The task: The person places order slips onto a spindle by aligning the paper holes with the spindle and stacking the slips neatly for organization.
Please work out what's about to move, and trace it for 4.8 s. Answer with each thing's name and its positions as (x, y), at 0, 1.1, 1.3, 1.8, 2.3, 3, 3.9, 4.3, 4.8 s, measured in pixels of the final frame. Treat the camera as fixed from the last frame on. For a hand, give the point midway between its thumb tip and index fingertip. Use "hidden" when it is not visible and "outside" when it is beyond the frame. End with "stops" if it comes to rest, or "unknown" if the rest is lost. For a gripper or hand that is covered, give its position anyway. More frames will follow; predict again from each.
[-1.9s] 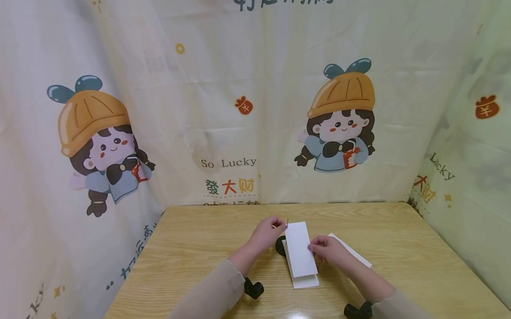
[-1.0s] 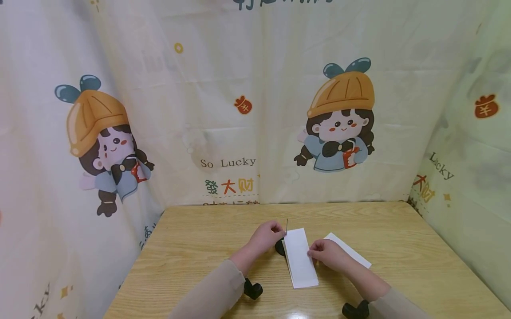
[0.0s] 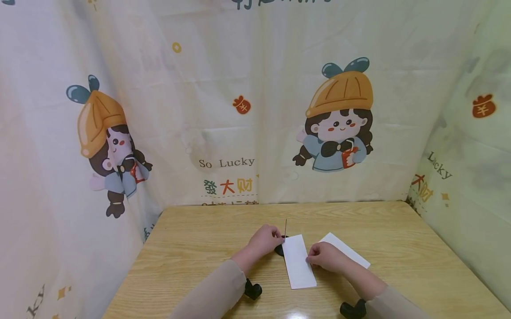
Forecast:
white order slip: (346, 250) (346, 250) (346, 250) (346, 250) (343, 256) (344, 254) (341, 262) (338, 258) (339, 251)
right hand: (309, 265) (314, 261) (320, 256) (343, 250) (348, 253) (349, 255) (350, 255) (349, 251) (347, 247)

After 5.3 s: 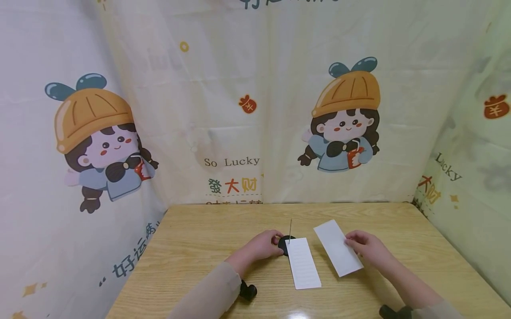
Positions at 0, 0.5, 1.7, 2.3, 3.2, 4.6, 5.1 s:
white order slip: (338, 248) (332, 246) (320, 241) (316, 241) (312, 240) (307, 239) (306, 241)
left hand: (284, 248) (284, 248) (284, 233) (291, 220) stops
right hand: (348, 243) (341, 241) (325, 236) (319, 237) (316, 237) (313, 239) (312, 241)

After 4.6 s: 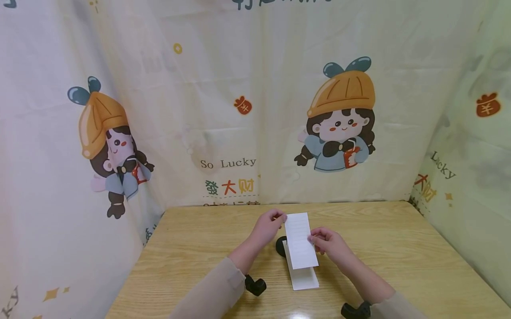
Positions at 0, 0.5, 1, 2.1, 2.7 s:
white order slip: (301, 240) (301, 242) (300, 246) (301, 259) (301, 262)
left hand: (287, 219) (288, 220) (288, 225) (285, 238) (285, 243)
right hand: (310, 239) (309, 241) (309, 246) (309, 260) (311, 264)

